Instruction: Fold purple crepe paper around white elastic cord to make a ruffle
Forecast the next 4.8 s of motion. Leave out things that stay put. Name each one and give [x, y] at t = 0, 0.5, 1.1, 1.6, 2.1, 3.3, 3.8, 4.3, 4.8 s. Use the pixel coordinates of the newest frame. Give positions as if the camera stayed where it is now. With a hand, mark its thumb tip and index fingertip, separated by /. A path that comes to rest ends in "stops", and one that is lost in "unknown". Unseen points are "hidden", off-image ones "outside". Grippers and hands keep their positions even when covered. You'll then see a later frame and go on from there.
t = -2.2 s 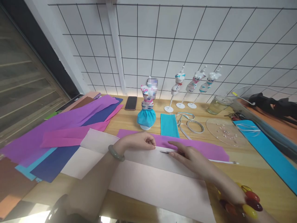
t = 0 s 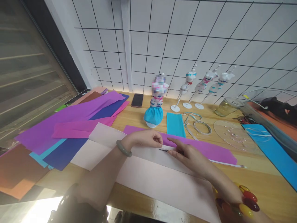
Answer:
yellow-handled thread snips: [167, 151] [166, 150] [166, 149] [166, 148] [158, 148] [158, 147] [188, 164] [225, 187] [266, 213]
pale pink crepe paper sheet: [151, 170] [149, 170] [148, 169] [148, 168] [148, 169] [147, 168] [149, 168] [162, 175] [198, 177]
left hand: [161, 146]/[162, 149] [157, 146]/[164, 144] [151, 144]/[159, 141] [150, 144]/[158, 141] [149, 145]/[158, 141] [148, 145]/[157, 140] [148, 145]/[156, 141] [152, 150]/[155, 149] [186, 169]/[187, 166]
right hand: [170, 150]/[167, 138] [169, 150]/[166, 138] [170, 150]/[167, 138] [169, 150]/[166, 137] [161, 148]/[158, 136] [161, 146]/[158, 138] [186, 172]/[183, 152] unknown

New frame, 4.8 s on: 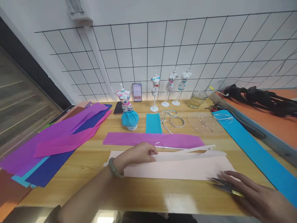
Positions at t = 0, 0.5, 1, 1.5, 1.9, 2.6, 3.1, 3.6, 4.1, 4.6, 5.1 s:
yellow-handled thread snips: [226, 185] [197, 161] [193, 157] [193, 158] [182, 153] [177, 153] [177, 153] [177, 153] [180, 154] [172, 155] [170, 155]
left hand: [154, 160]/[157, 158] [167, 153]/[164, 156] [166, 161]/[166, 164] [164, 155]/[161, 160] [164, 154]/[164, 157] [164, 155]/[164, 156] [164, 155]/[165, 157] [163, 157]/[164, 156] [160, 157]/[161, 155] [160, 159]/[161, 155] [158, 159]/[160, 156]
right hand: [238, 192]/[223, 176] [199, 165]/[193, 159] [194, 160]/[188, 156] [193, 159]/[190, 157] [182, 156]/[181, 154] [178, 155]/[178, 155] [177, 154]/[178, 155] [178, 154]/[179, 155] [180, 156]/[180, 156] [172, 156]/[171, 155] [170, 155]/[170, 155]

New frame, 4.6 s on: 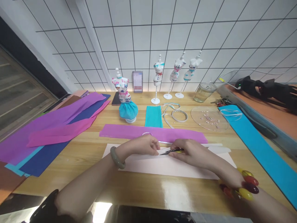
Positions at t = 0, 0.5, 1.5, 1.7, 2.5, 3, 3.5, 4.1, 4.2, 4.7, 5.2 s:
yellow-handled thread snips: [172, 152] [170, 151] [171, 151] [171, 151] [162, 152] [162, 151] [163, 151] [162, 153] [158, 153] [154, 152] [154, 152]
pale pink crepe paper sheet: [167, 162] [165, 163] [164, 162] [164, 162] [163, 163] [163, 164] [163, 164] stops
left hand: [158, 156]/[159, 152] [156, 156]/[159, 152] [148, 155]/[150, 152] [148, 154]/[149, 152] [147, 155]/[150, 151] [146, 156]/[150, 151] [140, 156]/[144, 151] stops
right hand: [172, 154]/[171, 152] [169, 153]/[169, 152] [170, 152]/[171, 154] [171, 153]/[171, 153] [162, 154]/[162, 152] [161, 153]/[162, 152] [162, 153]/[163, 154] [161, 155]/[161, 153] [158, 155]/[159, 153] [153, 154]/[154, 153] [153, 153]/[154, 154]

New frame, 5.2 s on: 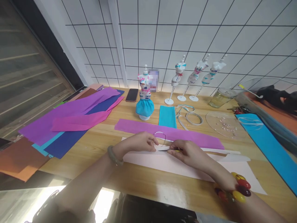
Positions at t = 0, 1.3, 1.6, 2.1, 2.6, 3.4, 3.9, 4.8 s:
yellow-handled thread snips: [170, 150] [173, 151] [165, 151] [167, 150] [160, 150] stops
pale pink crepe paper sheet: [179, 164] [176, 164] [175, 165] [174, 165] [173, 167] [172, 166] stops
left hand: [155, 151]/[159, 146] [149, 151]/[152, 145] [148, 150]/[152, 144] [146, 150]/[151, 144] [147, 150]/[152, 143] [146, 151]/[151, 144] [146, 150]/[151, 144] [140, 149]/[144, 142]
right hand: [170, 151]/[170, 152] [172, 152]/[172, 153] [165, 152]/[166, 153] [165, 152]/[166, 152] [159, 151]/[160, 152] stops

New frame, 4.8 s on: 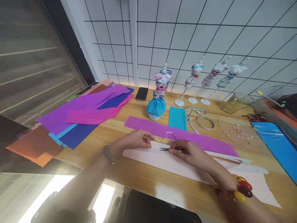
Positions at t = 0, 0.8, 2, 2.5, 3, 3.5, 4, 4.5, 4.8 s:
yellow-handled thread snips: [171, 149] [162, 149] [162, 148] [162, 148] [163, 148] [155, 148] stops
pale pink crepe paper sheet: [183, 166] [182, 169] [180, 169] [180, 168] [180, 167] [176, 167] stops
left hand: [151, 147]/[155, 142] [152, 147]/[157, 141] [152, 146]/[155, 141] [147, 147]/[152, 141] [147, 146]/[152, 140] [147, 146]/[153, 140] [146, 146]/[153, 140] [142, 147]/[148, 140] [140, 145]/[147, 139]
right hand: [171, 150]/[171, 153] [162, 150]/[163, 150] [162, 149]/[163, 151] [162, 149]/[162, 151] [162, 150]/[163, 149] [155, 149]/[157, 150] [155, 149]/[156, 151] stops

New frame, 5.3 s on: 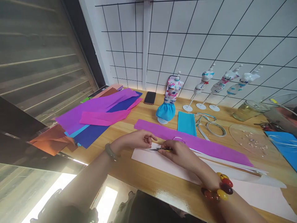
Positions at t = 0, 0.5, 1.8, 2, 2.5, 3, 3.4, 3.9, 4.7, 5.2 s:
yellow-handled thread snips: [160, 149] [160, 149] [156, 149] [157, 149] [157, 149] [152, 148] [149, 147] [150, 147] [145, 147] [144, 147]
pale pink crepe paper sheet: [187, 173] [186, 174] [183, 173] [183, 174] [183, 174] [182, 174] [198, 167] [198, 166] [195, 165] [194, 164]
left hand: [151, 147]/[157, 142] [150, 147]/[156, 141] [150, 147]/[155, 142] [150, 147]/[155, 141] [145, 147]/[150, 140] stops
right hand: [161, 151]/[162, 151] [160, 151]/[162, 152] [157, 150]/[158, 153] [158, 150]/[159, 154] [158, 149]/[159, 154] [153, 149]/[155, 152] [150, 147]/[153, 151] [151, 147]/[154, 152] [146, 147]/[149, 151] [146, 148]/[149, 151]

